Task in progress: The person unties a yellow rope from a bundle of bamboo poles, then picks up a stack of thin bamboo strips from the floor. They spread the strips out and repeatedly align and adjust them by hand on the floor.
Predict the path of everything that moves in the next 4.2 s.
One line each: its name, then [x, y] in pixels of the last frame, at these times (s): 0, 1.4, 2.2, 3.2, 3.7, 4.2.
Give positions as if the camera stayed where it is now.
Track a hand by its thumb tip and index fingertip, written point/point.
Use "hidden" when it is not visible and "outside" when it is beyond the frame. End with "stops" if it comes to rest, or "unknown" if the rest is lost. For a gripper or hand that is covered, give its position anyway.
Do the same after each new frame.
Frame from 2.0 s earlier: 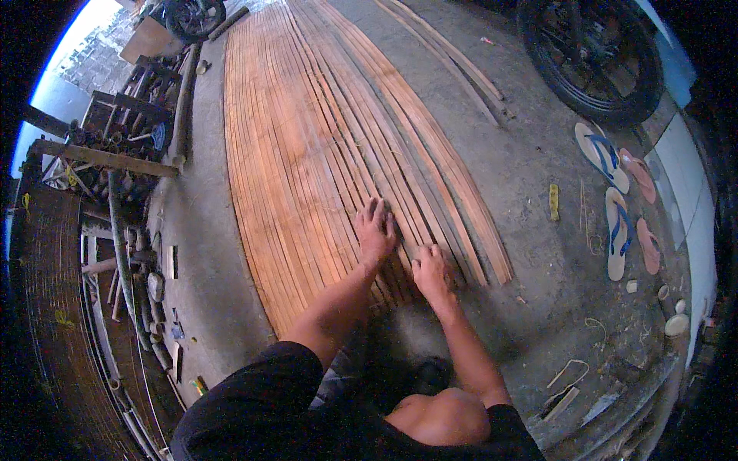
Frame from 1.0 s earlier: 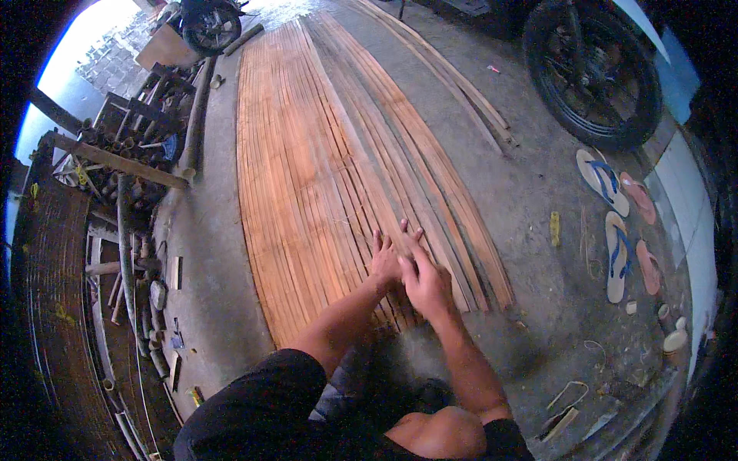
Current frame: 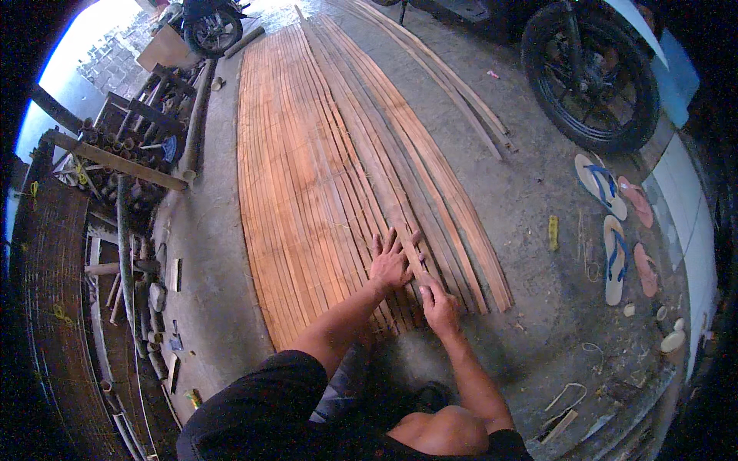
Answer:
left hand: [419, 261]/[415, 232] [442, 223]/[425, 201] [426, 233]/[414, 213] [426, 233]/[417, 213] [429, 237]/[418, 215] [431, 237]/[421, 213]
right hand: [420, 287]/[424, 273] [487, 260]/[490, 247] [447, 265]/[450, 251] [455, 278]/[460, 262] [440, 281]/[445, 267] [443, 285]/[448, 270]

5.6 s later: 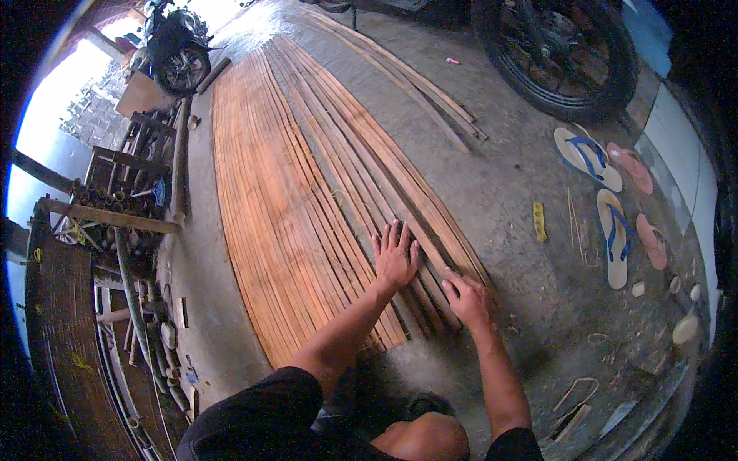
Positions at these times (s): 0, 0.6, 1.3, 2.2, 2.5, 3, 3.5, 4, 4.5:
long thin bamboo strip: [381, 179] [396, 164] [413, 148] [425, 160] stops
left hand: [417, 245]/[405, 223] [428, 249]/[412, 225] [427, 249]/[416, 225] [429, 245]/[414, 222] [427, 246]/[410, 222] [426, 247]/[402, 224] [428, 250]/[418, 225] [430, 242]/[413, 222] [435, 238]/[414, 217]
right hand: [446, 284]/[448, 272] [473, 268]/[476, 257] [487, 250]/[490, 240] [467, 276]/[473, 266] [462, 274]/[469, 263] [453, 281]/[457, 264] [461, 272]/[467, 260] [460, 272]/[466, 260] [457, 273]/[457, 258]

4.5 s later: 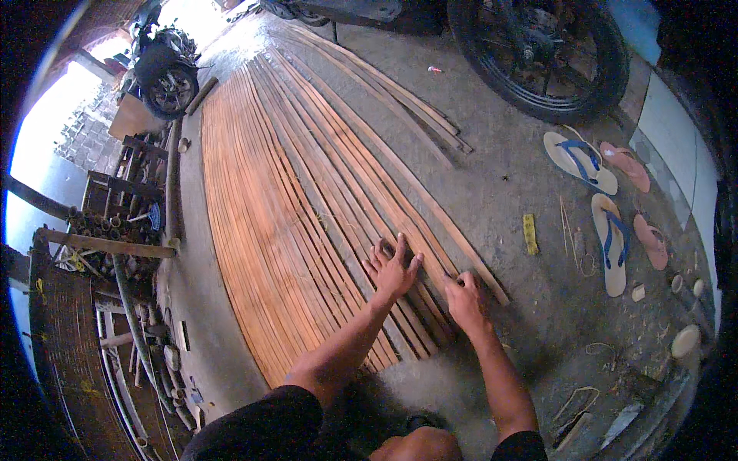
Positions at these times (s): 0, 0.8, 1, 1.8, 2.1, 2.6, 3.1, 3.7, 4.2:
small bunch of bamboo strips: [381, 187] [374, 182] [370, 178] [364, 166] [365, 174] [379, 182] [393, 185] [390, 191] [388, 197]
right hand: [445, 290]/[445, 276] [448, 279]/[458, 272] [446, 276]/[456, 268] [439, 270]/[456, 260] [442, 270]/[458, 262] [449, 265]/[465, 262] [468, 270]/[486, 257] [334, 247]/[350, 227] [466, 261]/[478, 244]

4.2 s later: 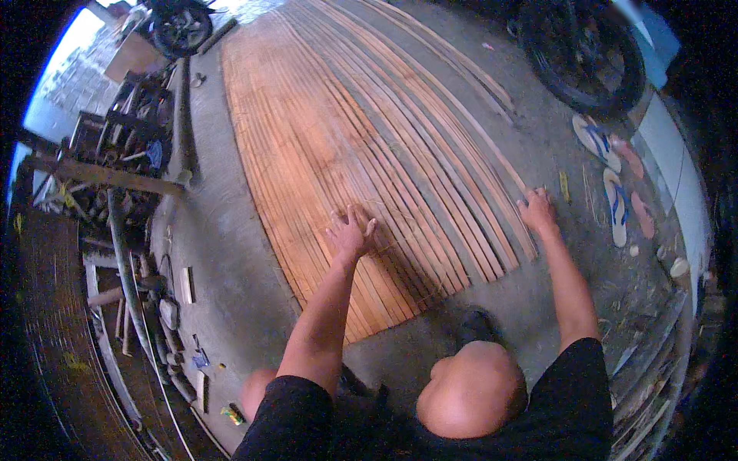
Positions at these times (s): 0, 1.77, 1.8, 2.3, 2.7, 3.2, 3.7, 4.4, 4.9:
long thin bamboo strip: hidden [394, 144] [395, 144] [425, 129] [424, 131] [427, 137] [432, 147] [435, 144] [437, 138]
left hand: [374, 222]/[347, 207] [425, 220]/[414, 211] [426, 220]/[415, 211] [451, 205]/[436, 187] [464, 204]/[447, 181] [457, 206]/[443, 185] [461, 211]/[456, 198] [468, 208]/[460, 192] [471, 212]/[460, 189]
right hand: [517, 202]/[526, 190] [458, 254]/[459, 237] [455, 255]/[456, 237] [491, 236]/[490, 220] [491, 230]/[491, 216] [483, 241]/[484, 225] [483, 246]/[484, 230] [491, 239]/[496, 224] [491, 233]/[493, 228]

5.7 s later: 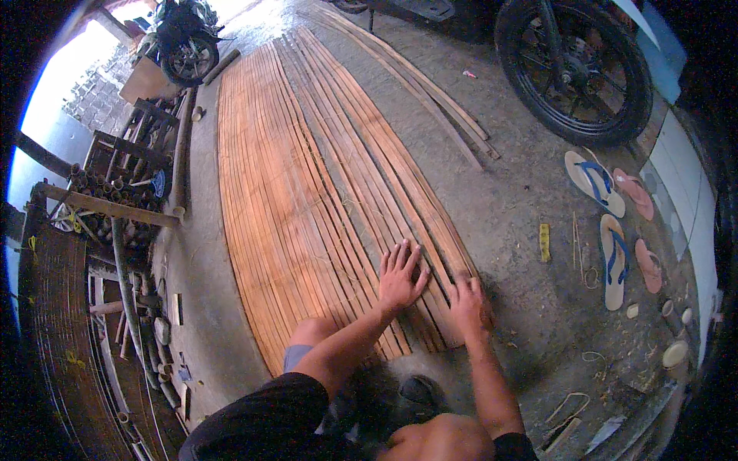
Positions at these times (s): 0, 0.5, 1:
right hand: [454, 287]/[460, 275] [481, 273]/[490, 268] [478, 276]/[484, 266]

